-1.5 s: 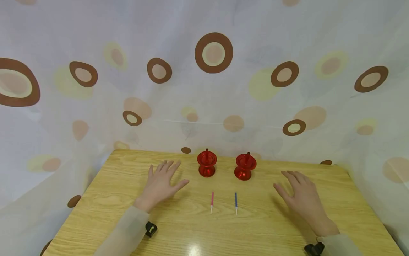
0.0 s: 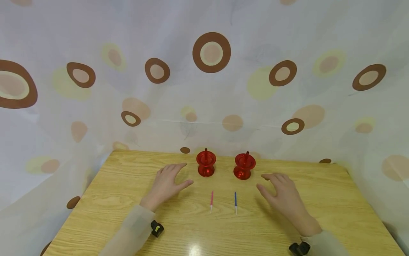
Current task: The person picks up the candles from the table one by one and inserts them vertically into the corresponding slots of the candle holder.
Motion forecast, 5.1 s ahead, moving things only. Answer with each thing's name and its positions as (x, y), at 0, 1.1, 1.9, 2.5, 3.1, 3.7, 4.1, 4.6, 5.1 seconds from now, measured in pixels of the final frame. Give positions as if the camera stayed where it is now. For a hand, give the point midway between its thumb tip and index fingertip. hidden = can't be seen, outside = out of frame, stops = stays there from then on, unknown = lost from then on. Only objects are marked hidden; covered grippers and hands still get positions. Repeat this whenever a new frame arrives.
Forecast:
left hand: (195, 170) (201, 161) (207, 156) (210, 157) stops
right hand: (262, 180) (242, 183) (231, 187) (225, 189) (222, 192) (217, 196) (217, 199) stops

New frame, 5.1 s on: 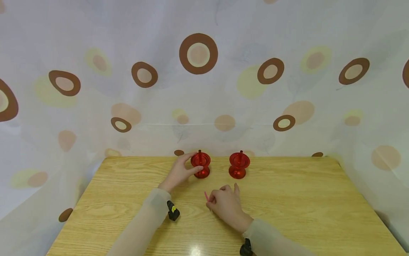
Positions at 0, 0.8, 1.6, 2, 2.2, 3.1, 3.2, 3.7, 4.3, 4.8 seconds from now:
pink candle: (208, 200) (207, 191) (205, 167) (204, 159) (204, 155) (202, 146) (201, 146) (200, 143) stops
right hand: (214, 202) (214, 191) (210, 168) (209, 158) (207, 154) (206, 146) (206, 145) stops

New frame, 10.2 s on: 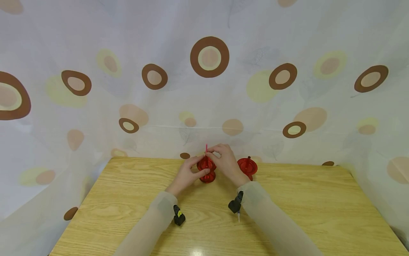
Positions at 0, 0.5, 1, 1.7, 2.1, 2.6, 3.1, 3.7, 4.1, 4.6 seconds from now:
left hand: (212, 161) (212, 161) (212, 161) (208, 161) (208, 162) (206, 164) (207, 169) (208, 174) (212, 181) (218, 188)
right hand: (210, 153) (210, 153) (211, 151) (221, 152) (224, 155) (226, 157) (231, 160) (236, 164) (240, 167) (246, 170)

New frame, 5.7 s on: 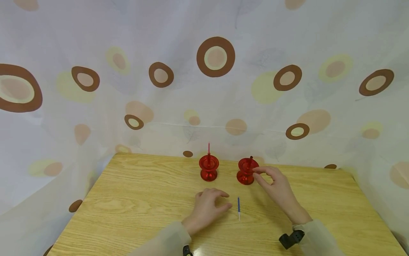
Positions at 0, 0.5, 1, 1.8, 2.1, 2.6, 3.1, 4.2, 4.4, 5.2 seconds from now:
blue candle: (239, 207) (239, 207) (239, 207) (239, 206) (238, 205) (237, 205) (239, 198) (243, 178) (244, 176) (247, 165)
left hand: (234, 198) (239, 199) (241, 201) (242, 204) (240, 205) (238, 207) (239, 200) (247, 179) (248, 176) (251, 163)
right hand: (256, 171) (259, 169) (259, 168) (262, 165) (265, 164) (266, 163) (263, 163) (253, 164) stops

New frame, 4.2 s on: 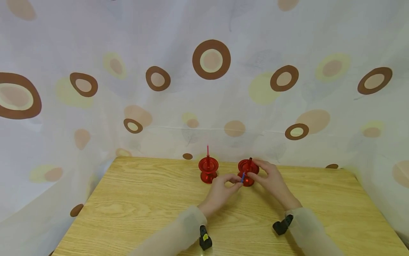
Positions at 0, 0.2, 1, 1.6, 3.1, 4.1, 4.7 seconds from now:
blue candle: (242, 180) (243, 178) (245, 166) (247, 158) (251, 148) stops
left hand: (246, 181) (248, 178) (250, 164) (252, 156) (255, 148) stops

